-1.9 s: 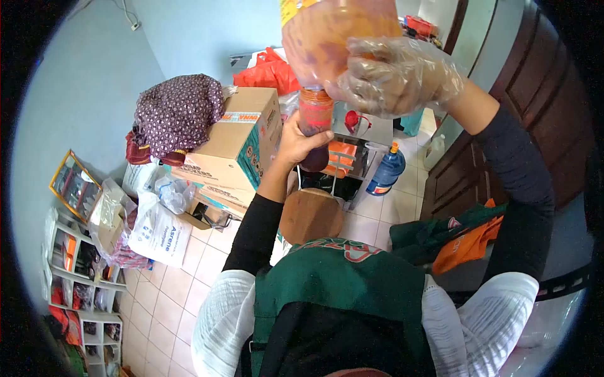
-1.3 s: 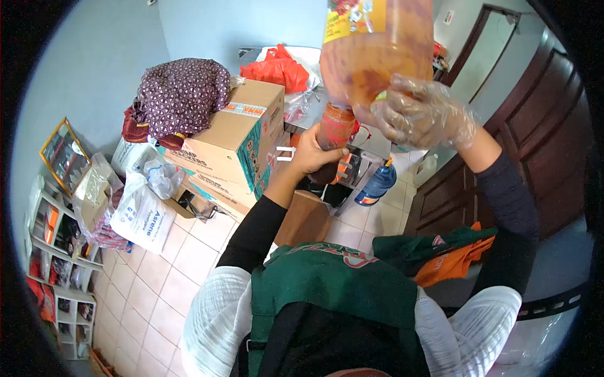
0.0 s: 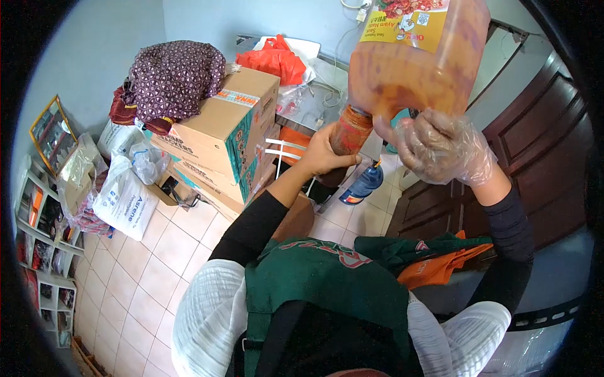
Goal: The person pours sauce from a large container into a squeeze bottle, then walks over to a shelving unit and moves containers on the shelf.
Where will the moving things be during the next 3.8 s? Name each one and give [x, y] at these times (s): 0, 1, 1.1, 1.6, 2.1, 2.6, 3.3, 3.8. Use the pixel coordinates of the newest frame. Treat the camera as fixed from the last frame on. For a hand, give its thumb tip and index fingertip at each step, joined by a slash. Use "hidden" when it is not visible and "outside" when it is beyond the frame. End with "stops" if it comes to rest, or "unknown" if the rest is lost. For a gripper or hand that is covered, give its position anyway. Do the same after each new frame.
large sauce jug with yellow label: [420, 40] [423, 52] [422, 52] [427, 58] [433, 55] [439, 34] [428, 31] [452, 48]
squeeze bottle with red sauce: [345, 143] [343, 149] [343, 148] [345, 146] [342, 142] [332, 146] [334, 148] [340, 149]
left hand: [359, 161]/[352, 130] [356, 166]/[352, 136] [356, 166]/[351, 137] [358, 162]/[353, 133] [354, 156]/[350, 133] [346, 146]/[340, 130] [348, 149]/[343, 133] [354, 150]/[349, 134]
right hand: [422, 135]/[397, 123] [417, 148]/[397, 129] [413, 146]/[394, 131] [416, 147]/[399, 130] [405, 127]/[402, 126] [401, 102]/[395, 105] [387, 108]/[382, 105] [403, 136]/[403, 134]

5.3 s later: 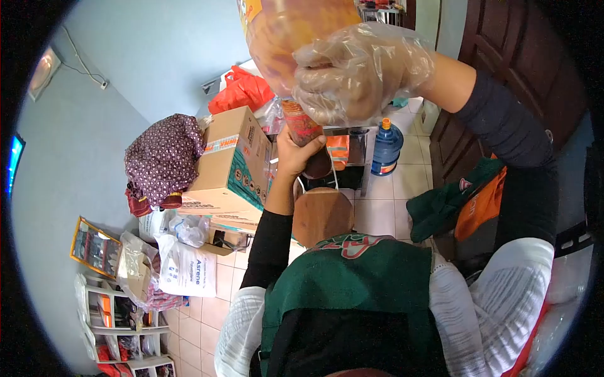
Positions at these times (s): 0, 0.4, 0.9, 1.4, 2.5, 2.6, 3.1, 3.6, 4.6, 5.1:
large sauce jug with yellow label: [300, 24] [293, 26] [300, 31] [301, 30] [292, 13] [292, 16] [287, 15] [265, 9] [262, 13] [278, 19]
squeeze bottle with red sauce: [308, 137] [303, 137] [308, 138] [310, 138] [313, 138] [314, 139] [311, 137] [304, 129] [286, 135] [298, 140]
left hand: [324, 138]/[313, 125] [320, 138]/[308, 124] [325, 142]/[313, 126] [327, 141]/[314, 125] [330, 144]/[306, 121] [331, 144]/[307, 122] [328, 143]/[305, 122] [324, 132]/[302, 115] [305, 134]/[281, 118] [315, 140]/[290, 125]
right hand: [311, 78]/[306, 86] [324, 86]/[317, 92] [331, 91]/[322, 95] [337, 94]/[325, 95] [355, 119]/[334, 120] [355, 120]/[333, 121] [349, 125]/[319, 122] [318, 94]/[304, 107] [341, 100]/[310, 95] [339, 92]/[352, 54]

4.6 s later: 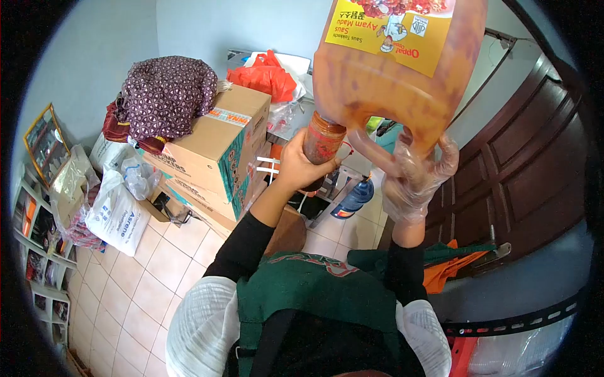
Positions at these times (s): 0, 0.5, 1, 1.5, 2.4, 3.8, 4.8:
large sauce jug with yellow label: [401, 52] [402, 63] [409, 85] [406, 90] [411, 91] [424, 93] [414, 100]
squeeze bottle with red sauce: [320, 151] [324, 160] [328, 174] [328, 180] [331, 182] [334, 186] [335, 193]
left hand: [338, 161]/[322, 133] [341, 169]/[324, 144] [342, 185]/[329, 159] [343, 190]/[330, 161] [342, 195]/[334, 165] [344, 204]/[341, 171] [347, 209]/[345, 176]
right hand: [399, 157]/[397, 145] [405, 151]/[431, 130] [409, 157]/[417, 148] [408, 161]/[418, 152] [413, 162]/[425, 150] [427, 159]/[429, 154] [420, 171]/[421, 164]

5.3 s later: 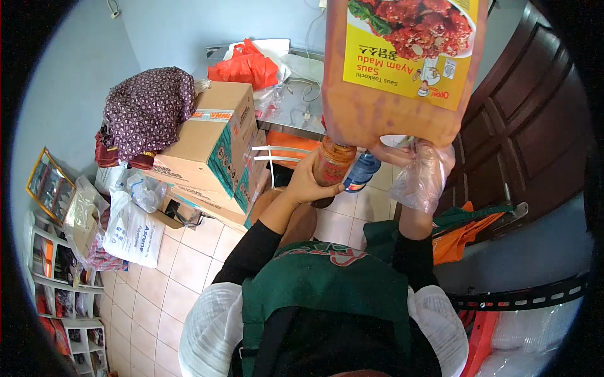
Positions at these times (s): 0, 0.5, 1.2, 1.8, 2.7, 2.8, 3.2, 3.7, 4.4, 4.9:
large sauce jug with yellow label: [404, 57] [409, 56] [402, 64] [422, 66] [401, 73] [388, 72] [388, 73] [396, 72] [387, 75] [396, 70]
right hand: [419, 139]/[427, 125] [418, 135]/[426, 124] [418, 145]/[426, 133] [420, 144]/[430, 135] [410, 148]/[420, 135] [403, 150]/[414, 137] [404, 153]/[414, 139] [412, 142]/[424, 132] [407, 149]/[417, 138] [415, 142]/[420, 134]

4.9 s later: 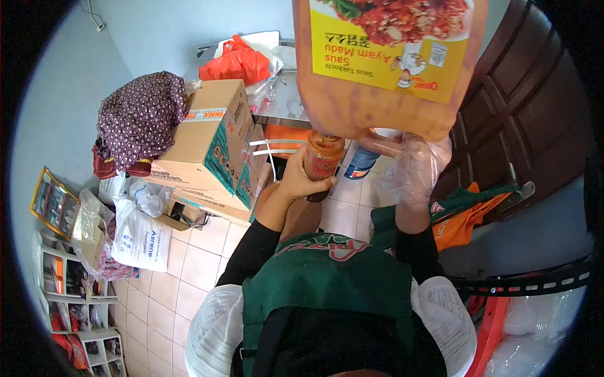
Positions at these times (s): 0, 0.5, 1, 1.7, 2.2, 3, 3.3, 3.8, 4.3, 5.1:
large sauce jug with yellow label: [385, 50] [398, 37] [369, 39] [321, 50] [334, 64] [317, 73] [303, 73] [309, 67] [314, 68] [313, 64]
squeeze bottle with red sauce: [322, 163] [324, 160] [321, 162] [298, 183] [311, 199] [290, 206] [291, 207] [291, 202] [289, 201] [290, 196]
left hand: [335, 182]/[328, 146] [337, 181]/[329, 144] [335, 181]/[324, 142] [312, 190]/[295, 166] [328, 209]/[309, 183] [308, 217]/[290, 189] [308, 216]/[292, 191] [307, 213]/[290, 186] [307, 210]/[291, 188] [310, 208]/[292, 179]
right hand: [413, 125]/[417, 116] [422, 109]/[424, 103] [417, 103]/[414, 90] [353, 134]/[372, 108] [372, 145]/[389, 116] [373, 160]/[390, 135] [352, 163]/[377, 138] [359, 155]/[383, 129] [367, 151]/[385, 130] [375, 152]/[395, 127]

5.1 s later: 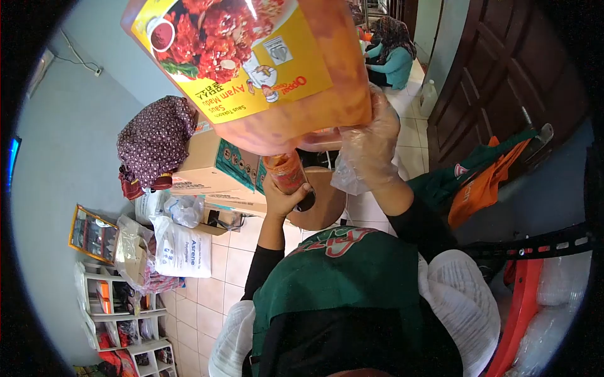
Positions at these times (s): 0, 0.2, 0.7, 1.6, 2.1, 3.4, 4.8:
large sauce jug with yellow label: [250, 58] [246, 72] [243, 70] [246, 66] [255, 53] [244, 63] [256, 71]
right hand: [333, 115]/[349, 87] [328, 124]/[343, 97] [325, 119]/[338, 95] [322, 118]/[336, 94] [324, 106]/[344, 78] [326, 117]/[337, 91] [331, 124]/[346, 97]

